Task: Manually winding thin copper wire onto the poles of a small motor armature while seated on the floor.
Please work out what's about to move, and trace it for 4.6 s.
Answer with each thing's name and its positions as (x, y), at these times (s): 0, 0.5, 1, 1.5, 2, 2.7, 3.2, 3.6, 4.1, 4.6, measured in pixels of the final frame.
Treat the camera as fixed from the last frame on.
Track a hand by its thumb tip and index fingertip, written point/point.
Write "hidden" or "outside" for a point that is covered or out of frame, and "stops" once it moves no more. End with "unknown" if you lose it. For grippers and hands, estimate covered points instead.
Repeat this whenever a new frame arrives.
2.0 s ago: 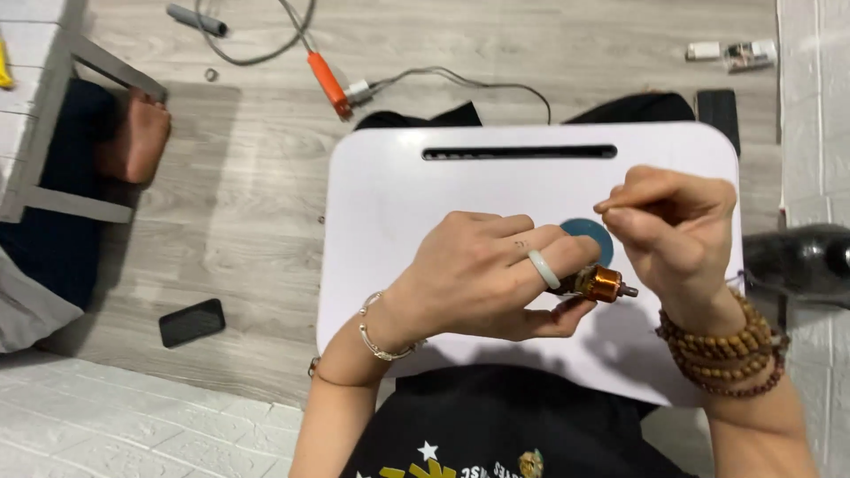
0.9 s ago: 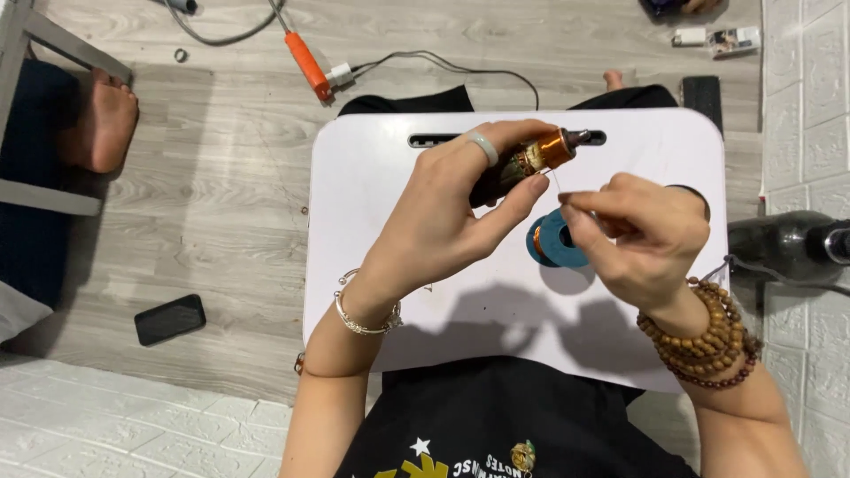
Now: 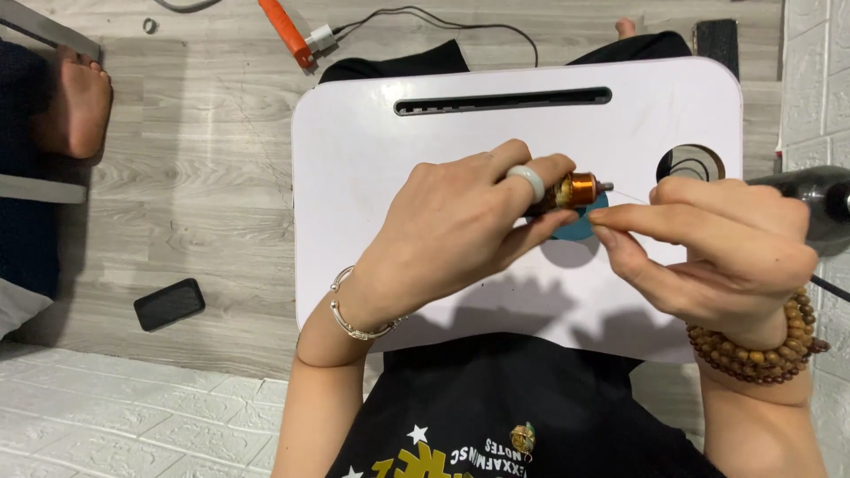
small motor armature with copper commutator: (560, 193) (561, 184) (547, 181) (595, 230) (597, 258) (573, 223) (548, 201) (554, 216) (566, 247) (591, 291)
thin copper wire strand: (588, 215) (593, 233) (588, 235) (610, 230) (608, 223) hidden hidden hidden (589, 206) (601, 234)
left hand: (567, 211)/(559, 161) (578, 210)/(585, 160) (565, 208)/(579, 158) (600, 256)/(603, 202) (604, 269)/(591, 220) (583, 242)/(587, 193) (542, 218)/(563, 186) (551, 239)/(565, 192) (566, 270)/(581, 219) (589, 302)/(590, 252)
right hand: (604, 228)/(605, 207) (610, 260)/(609, 246) (606, 277)/(613, 261) (622, 232)/(630, 226) (619, 218)/(626, 205) (594, 232)/(597, 198) (587, 211)/(596, 203) (589, 222)/(598, 203) (607, 207)/(610, 194) (617, 217)/(620, 201)

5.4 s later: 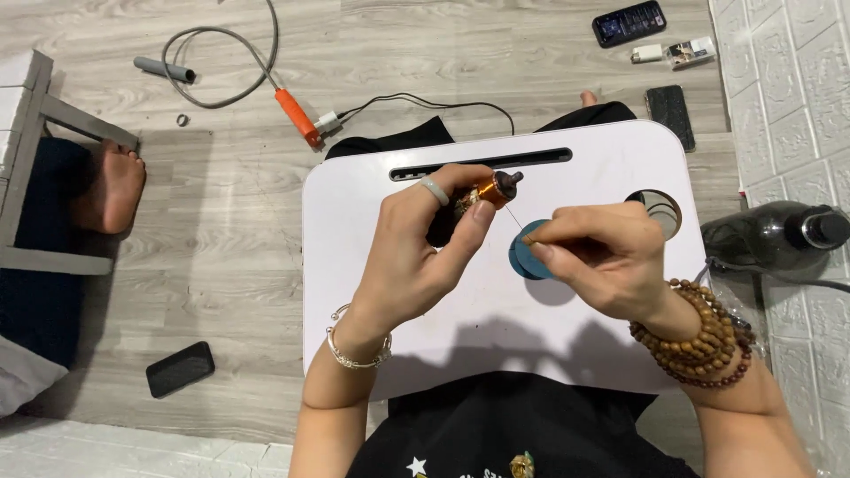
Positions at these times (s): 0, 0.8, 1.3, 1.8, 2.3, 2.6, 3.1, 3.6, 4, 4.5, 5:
small motor armature with copper commutator: (475, 203) (473, 213) (478, 232) (469, 210) (495, 201) (510, 210) (528, 217) (542, 237) (556, 275) (536, 273) (526, 294)
thin copper wire strand: (515, 219) (548, 215) (558, 208) (541, 214) (541, 242) (548, 244) (559, 270) (574, 263) (577, 255) (566, 236) hidden
left hand: (491, 211)/(501, 181) (491, 230)/(512, 189) (497, 256)/(522, 211) (474, 213)/(511, 187) (502, 210)/(520, 179) (525, 223)/(533, 192) (542, 231)/(540, 208) (544, 244)/(543, 228) (563, 291)/(559, 264) (547, 295)/(546, 243) (539, 325)/(531, 270)
right hand: (541, 256)/(532, 247) (592, 241)/(586, 226) (602, 216)/(597, 203) (588, 239)/(582, 227) (577, 284)/(566, 274) (583, 283)/(576, 274) (578, 286)/(572, 290) (596, 291)/(587, 270) (578, 260)/(583, 239) (570, 238)/(568, 223) (561, 252)/(555, 228)

